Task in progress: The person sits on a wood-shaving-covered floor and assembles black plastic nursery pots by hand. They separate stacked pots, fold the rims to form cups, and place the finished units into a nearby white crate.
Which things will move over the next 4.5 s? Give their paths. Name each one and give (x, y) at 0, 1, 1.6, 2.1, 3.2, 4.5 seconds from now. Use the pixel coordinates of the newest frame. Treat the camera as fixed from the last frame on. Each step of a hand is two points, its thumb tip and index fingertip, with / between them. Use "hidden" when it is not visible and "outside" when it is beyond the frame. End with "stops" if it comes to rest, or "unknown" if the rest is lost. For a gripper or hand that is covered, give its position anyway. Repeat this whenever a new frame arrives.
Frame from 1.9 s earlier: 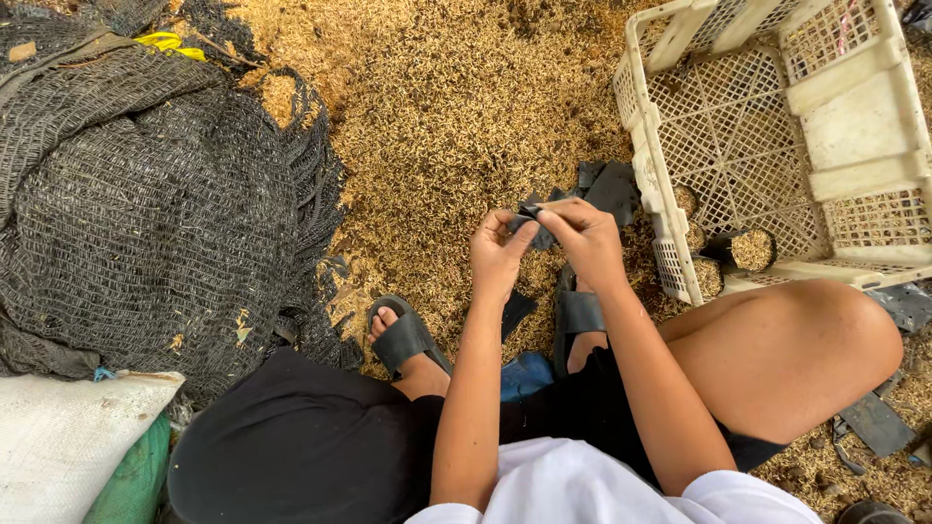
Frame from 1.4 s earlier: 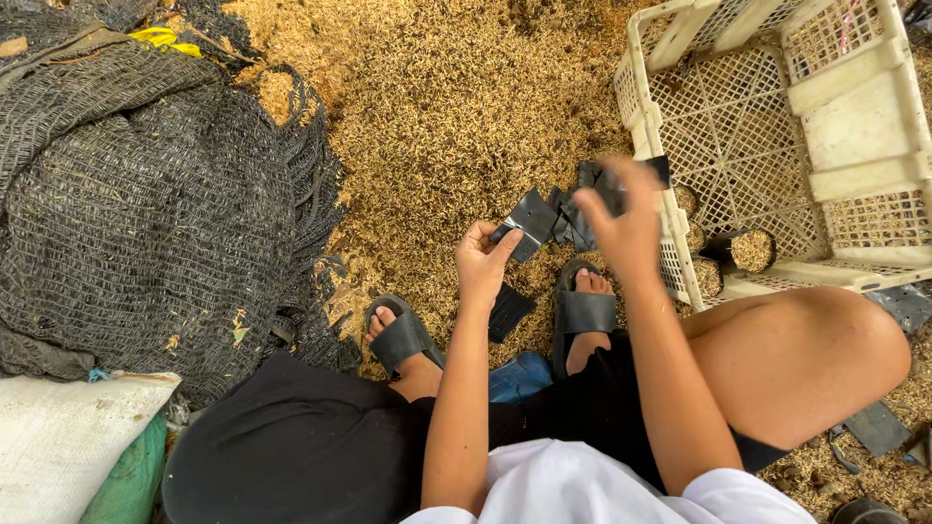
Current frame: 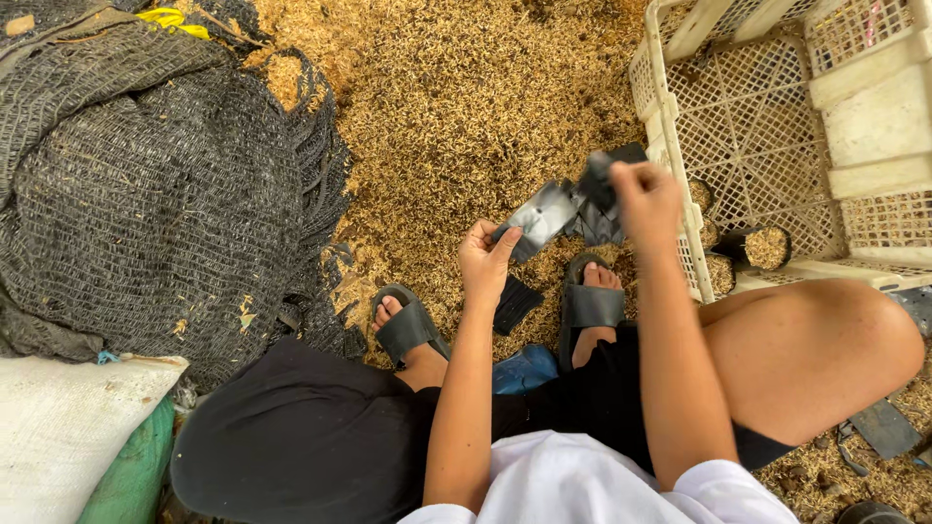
stack of flat black plastic nursery bags: (536, 221) (527, 234) (534, 234) (528, 218) (515, 220) (472, 234)
left hand: (516, 229)/(507, 235) (517, 233)/(506, 243) (514, 229)/(507, 241) (511, 217)/(505, 234) (510, 225)/(503, 232) (463, 243)/(462, 245)
right hand: (605, 171)/(608, 178) (574, 205)/(591, 190) (586, 194)/(584, 195) (521, 239)/(532, 221) (570, 213)/(578, 198) (534, 266)/(551, 235)

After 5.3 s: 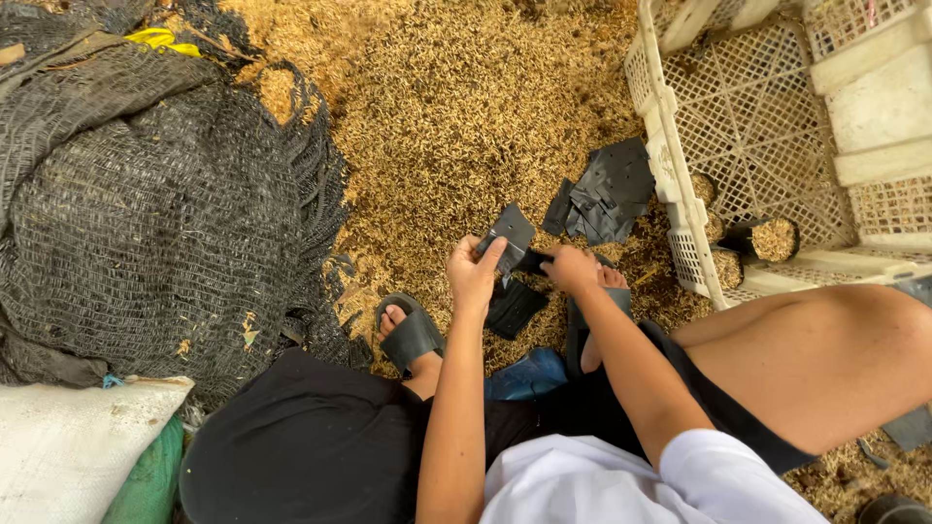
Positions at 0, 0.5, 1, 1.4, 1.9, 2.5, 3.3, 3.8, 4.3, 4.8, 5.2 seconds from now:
stack of flat black plastic nursery bags: (507, 236) (492, 247) (501, 232) (498, 231) (491, 221) (517, 219) (516, 233) (520, 235) (526, 239) (521, 213) (529, 229)
left hand: (498, 240)/(490, 251) (498, 236)/(485, 252) (484, 243)/(484, 241) (492, 234)/(488, 240) (478, 225)/(478, 231) (507, 223)/(506, 227) (513, 250)/(513, 242) (524, 240)/(514, 237) (530, 243)/(519, 237) (514, 227)/(509, 221) (531, 235)/(522, 231)
right hand: (535, 261)/(541, 244) (506, 251)/(507, 240) (593, 183)/(592, 186) (539, 236)/(548, 223) (751, 424)/(786, 402) (871, 197)/(889, 193) (524, 244)/(526, 230) (532, 220)/(527, 228) (535, 224)/(529, 229) (614, 185)/(630, 175) (541, 218)/(535, 217)

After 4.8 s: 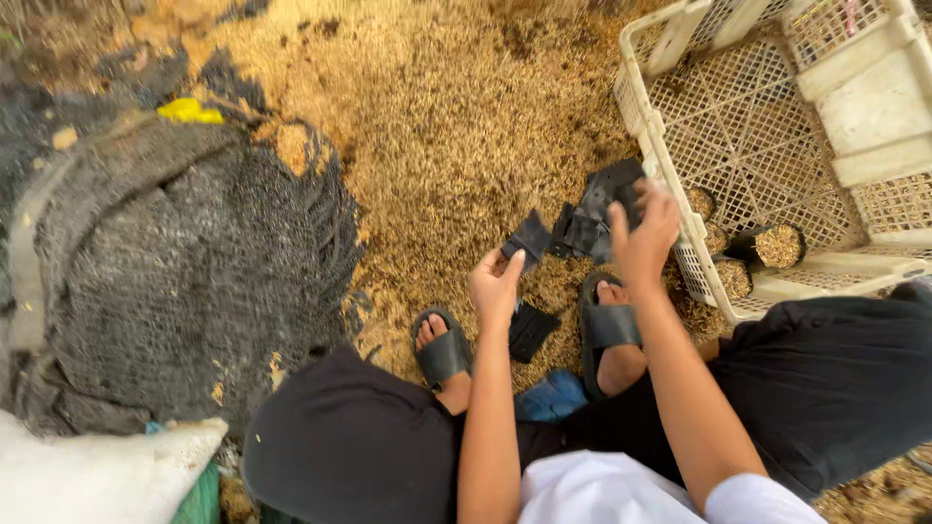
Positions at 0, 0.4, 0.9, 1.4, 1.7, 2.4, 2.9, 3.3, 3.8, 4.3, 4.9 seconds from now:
stack of flat black plastic nursery bags: (527, 240) (537, 255) (535, 253) (528, 240) (536, 258) (519, 257) (531, 267) (518, 270) (528, 270) (530, 269) (520, 276)
left hand: (521, 254)/(517, 248) (539, 261)/(529, 257) (538, 262)/(526, 260) (523, 251)/(515, 250) (539, 264)/(526, 262) (514, 262)/(507, 259) (521, 268)/(521, 264) (524, 265)/(519, 271) (520, 272)/(513, 283) (525, 271)/(519, 280) (523, 272)/(520, 274)
right hand: (614, 209)/(629, 197) (547, 244)/(541, 243) (544, 248)/(540, 247) (581, 230)/(595, 217) (547, 247)/(546, 249) (600, 222)/(609, 209) (557, 244)/(554, 249) (534, 269)/(542, 252) (595, 222)/(594, 224) (553, 252)/(553, 254) (534, 268)/(532, 270)

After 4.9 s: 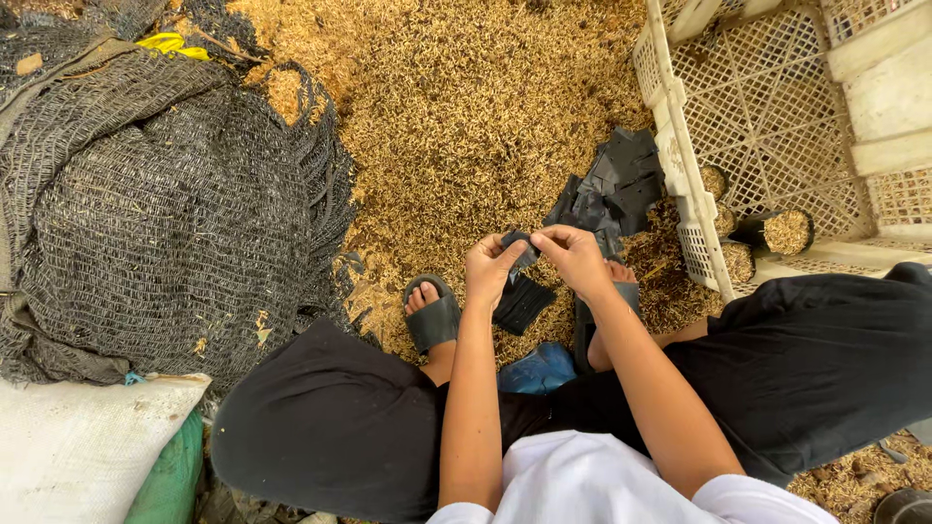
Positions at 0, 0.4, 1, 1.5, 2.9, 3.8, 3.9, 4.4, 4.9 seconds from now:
stack of flat black plastic nursery bags: (518, 246) (523, 240) (544, 244) (518, 250) (528, 234) (518, 245) (521, 248) (501, 245) (521, 233)
left hand: (522, 242)/(519, 244) (523, 242)/(520, 245) (537, 242)/(528, 254) (528, 236)/(514, 254) (519, 245)/(522, 236) (516, 246)/(517, 249) (515, 244)/(514, 251) (492, 243)/(492, 246) (497, 238)/(512, 233)
right hand: (534, 239)/(531, 240) (604, 193)/(611, 186) (597, 201)/(597, 204) (529, 254)/(532, 246) (534, 246)/(539, 230) (529, 252)/(534, 235) (524, 264)/(530, 242) (596, 202)/(596, 195) (513, 268)/(518, 239)

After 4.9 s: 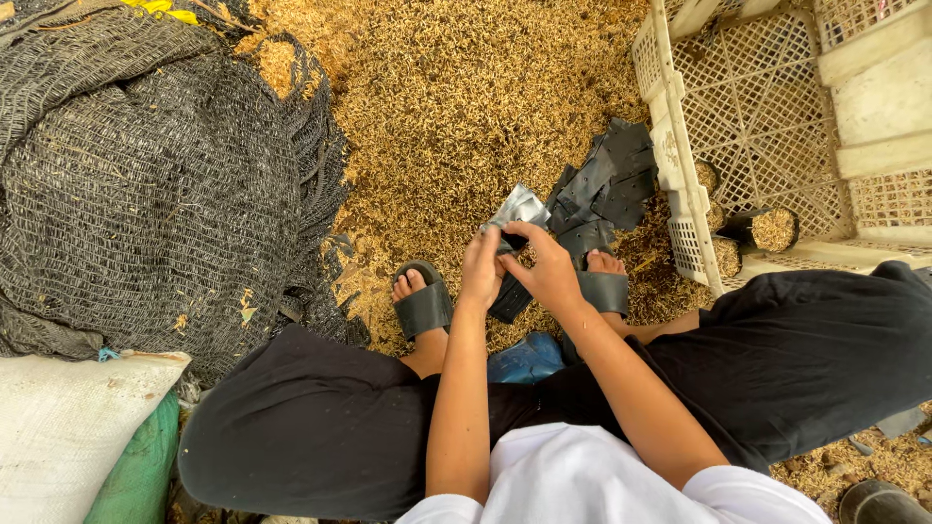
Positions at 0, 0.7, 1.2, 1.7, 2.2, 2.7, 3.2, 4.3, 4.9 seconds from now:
stack of flat black plastic nursery bags: (514, 221) (488, 245) (494, 251) (508, 246) (500, 257) (502, 249) (489, 259) (471, 293) (461, 278)
flat black nursery bag: (582, 240) (582, 240) (577, 241) (524, 238) hidden hidden hidden hidden hidden
flat black nursery bag: hidden hidden hidden hidden (616, 210) (534, 233) stops
left hand: (490, 226)/(505, 222) (499, 237)/(507, 224) (480, 223)/(509, 230) (484, 216)/(519, 224) (499, 241)/(516, 225) (480, 221)/(510, 213) (490, 240)/(502, 230) (460, 258)/(473, 248) (432, 252)/(449, 234)
right hand: (506, 256)/(512, 227) (496, 257)/(505, 230) (573, 233)/(608, 244) (516, 241)/(519, 240) (600, 216)/(628, 192) (536, 220)/(536, 220) (552, 192)/(568, 165) (548, 206)/(549, 204) (533, 241)/(543, 230)

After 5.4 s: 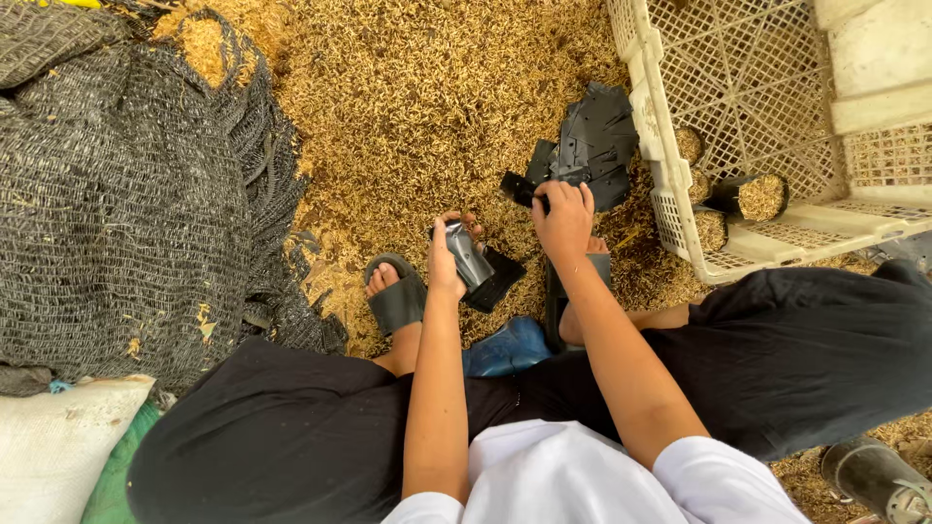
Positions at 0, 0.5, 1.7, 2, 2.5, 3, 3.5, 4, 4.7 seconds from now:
stack of flat black plastic nursery bags: (466, 255) (470, 232) (443, 273) (450, 269) (449, 239) (438, 272) (435, 279) (403, 302) (435, 290)
flat black nursery bag: hidden hidden (568, 200) (560, 197) (455, 234) hidden hidden hidden hidden
flat black nursery bag: hidden hidden hidden hidden (604, 195) (601, 187) (606, 189) (591, 112) hidden
left hand: (433, 211)/(457, 203) (435, 206)/(445, 177) (426, 242)/(433, 237) (428, 238)/(442, 230) (433, 224)/(428, 201) (425, 246)/(421, 229) (423, 254)/(420, 239) (395, 278)/(389, 262) (411, 254)/(420, 245)
right hand: (529, 194)/(538, 182) (470, 228)/(478, 217) (565, 206)/(572, 185) (558, 210)/(568, 197) (451, 244)/(455, 199) (574, 198)/(615, 183) (606, 175)/(628, 175) (574, 115)/(601, 107) (528, 181)/(513, 172)

